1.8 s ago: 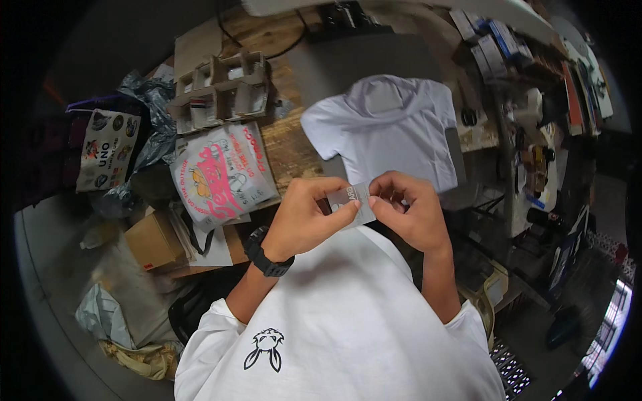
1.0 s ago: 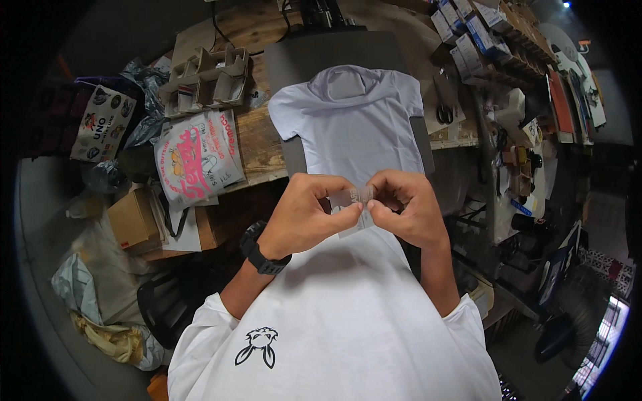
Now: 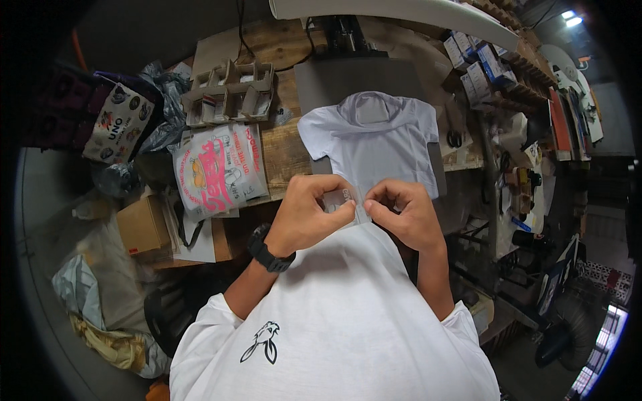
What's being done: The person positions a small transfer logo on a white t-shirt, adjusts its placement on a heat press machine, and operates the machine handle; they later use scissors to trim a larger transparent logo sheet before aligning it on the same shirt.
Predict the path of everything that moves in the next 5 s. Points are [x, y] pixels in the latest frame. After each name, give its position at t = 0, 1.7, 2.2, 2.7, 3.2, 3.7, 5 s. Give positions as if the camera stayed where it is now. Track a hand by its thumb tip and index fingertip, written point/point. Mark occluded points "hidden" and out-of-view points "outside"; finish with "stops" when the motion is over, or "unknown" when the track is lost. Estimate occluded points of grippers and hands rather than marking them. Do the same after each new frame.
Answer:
transparent logo transfer sheet: [347, 204] [352, 228] [351, 218] [348, 209] [347, 209] [344, 208] [340, 205]
left hand: [350, 206]/[347, 203] [355, 227]/[355, 224] [355, 220]/[354, 220] [355, 215]/[357, 214] [356, 216]/[359, 214] [354, 216]/[356, 211] [349, 218]/[353, 216]
right hand: [368, 205]/[368, 206] [366, 223]/[367, 220] [367, 218]/[365, 212] [366, 216]/[365, 215] [374, 207]/[369, 207] [370, 209]/[367, 210] [365, 211]/[364, 214]

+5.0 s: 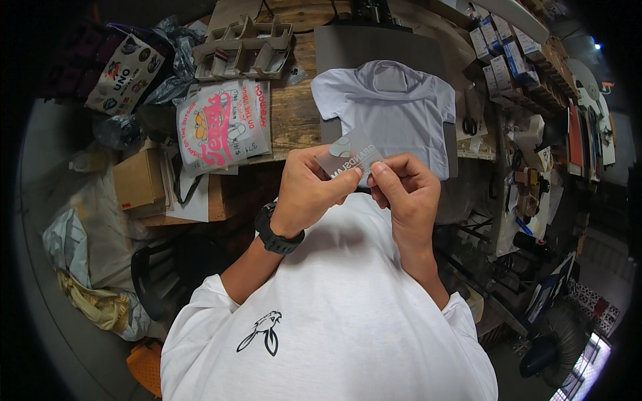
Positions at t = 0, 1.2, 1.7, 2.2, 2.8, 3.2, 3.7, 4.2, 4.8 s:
transparent logo transfer sheet: [350, 156] [361, 146] [364, 146] [378, 152] [381, 155] [382, 155] [388, 156] [387, 158] [390, 153]
left hand: [359, 172]/[362, 171] [361, 165]/[367, 159] [365, 164]/[370, 159] [369, 164]/[372, 163] [370, 168]/[373, 172] [372, 167]/[375, 170] [372, 167]/[373, 173] [374, 170]/[374, 176] [379, 165]/[379, 169]
right hand: [377, 166]/[375, 171] [383, 163]/[381, 169] [382, 164]/[381, 171] [381, 171]/[380, 166] [382, 175]/[382, 169] [382, 174]/[382, 168] [388, 170]/[386, 159] [387, 176]/[383, 167] [389, 173]/[383, 164]

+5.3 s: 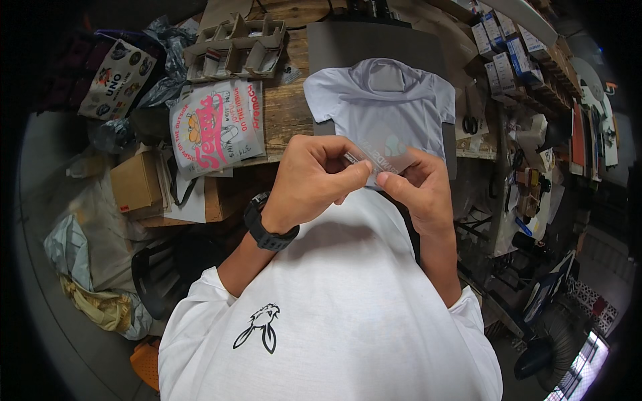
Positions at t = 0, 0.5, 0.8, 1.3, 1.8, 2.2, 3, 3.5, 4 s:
transparent logo transfer sheet: [380, 156] [382, 147] [384, 146] [386, 142] [387, 134] [382, 132] [375, 130] [374, 127] [372, 141]
left hand: [369, 167]/[369, 172] [370, 159]/[370, 166] [372, 159]/[372, 167] [372, 155]/[372, 161] [374, 148]/[373, 156] [380, 155]/[379, 157] [363, 148]/[366, 151] [363, 133]/[358, 150] [363, 144]/[357, 161]
right hand: [380, 178]/[374, 164] [383, 170]/[381, 163] [382, 167]/[380, 161] [391, 166]/[388, 148] [406, 166]/[413, 156] [387, 163]/[395, 149] [429, 190]/[433, 197] [422, 272]/[399, 240] [403, 205]/[399, 201]

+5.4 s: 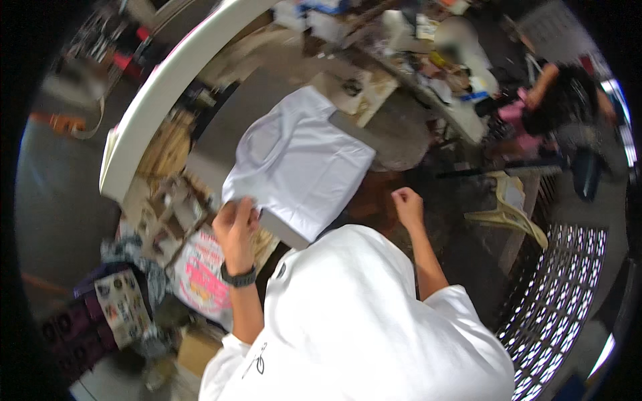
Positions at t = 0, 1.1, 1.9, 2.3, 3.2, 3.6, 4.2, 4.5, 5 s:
transparent logo transfer sheet: [244, 194] [286, 229] [220, 229] [208, 226] [221, 223] [243, 209] [263, 212] [262, 206] [270, 185]
left hand: [245, 199]/[249, 208] [298, 233]/[288, 229] [222, 235]/[227, 233] [212, 232]/[218, 232] [203, 224]/[204, 220] [186, 183]/[187, 182] [190, 186]/[191, 185] [181, 187]/[184, 184] [174, 185]/[175, 186]
right hand: [393, 193]/[393, 193] [289, 226]/[300, 227] [235, 223]/[244, 226] [227, 220]/[232, 224] [238, 223]/[242, 223] [261, 213]/[265, 212] [277, 220]/[284, 219] [278, 213]/[284, 214] [291, 188]/[293, 190]

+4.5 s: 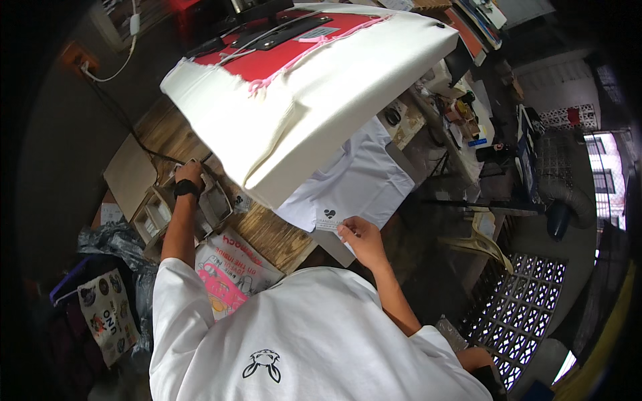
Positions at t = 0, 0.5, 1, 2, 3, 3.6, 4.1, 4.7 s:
transparent logo transfer sheet: [329, 220] [342, 199] [356, 215] stops
tiny clear transfer label: hidden hidden hidden hidden [185, 170] [188, 165] [186, 168] [327, 185]
left hand: [195, 173]/[198, 170] [192, 170]/[192, 170] [200, 173]/[200, 171] [200, 169]/[200, 169] [187, 170]/[189, 172] [197, 170]/[194, 172] [192, 171]/[191, 172] [309, 185]/[305, 178]
right hand: [340, 229]/[341, 229] [356, 207]/[355, 209] [363, 208]/[363, 208] [368, 217]/[368, 217] [366, 214]/[365, 214] [369, 221]/[368, 221] [369, 222]/[368, 220] [338, 192]/[339, 183]

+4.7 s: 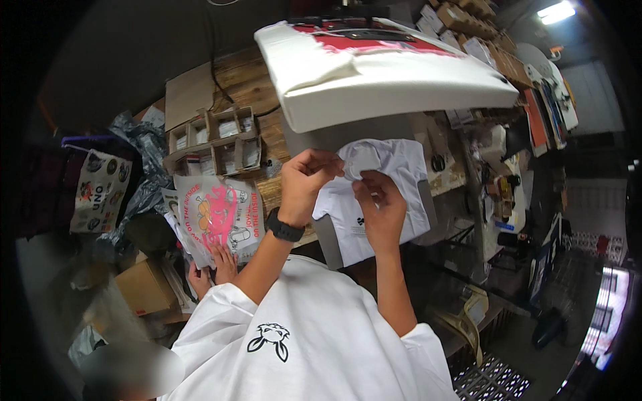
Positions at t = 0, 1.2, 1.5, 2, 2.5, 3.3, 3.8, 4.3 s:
tiny clear transfer label: [350, 173] [373, 246] [383, 249] [421, 235] [442, 232] [450, 205] [455, 204] [475, 185]
left hand: [335, 165]/[334, 159] [243, 113]/[243, 111] [244, 108]/[244, 106] [344, 198]/[345, 191] [442, 237]/[438, 233] [454, 211]/[451, 209] [458, 208]/[453, 205] [475, 189]/[464, 177]
right hand: [357, 185]/[361, 179] [377, 243]/[378, 245] [386, 248]/[386, 248] [421, 239]/[421, 235] [442, 238]/[446, 232] [452, 195]/[448, 192] [427, 160]/[430, 151] [450, 158]/[441, 151]

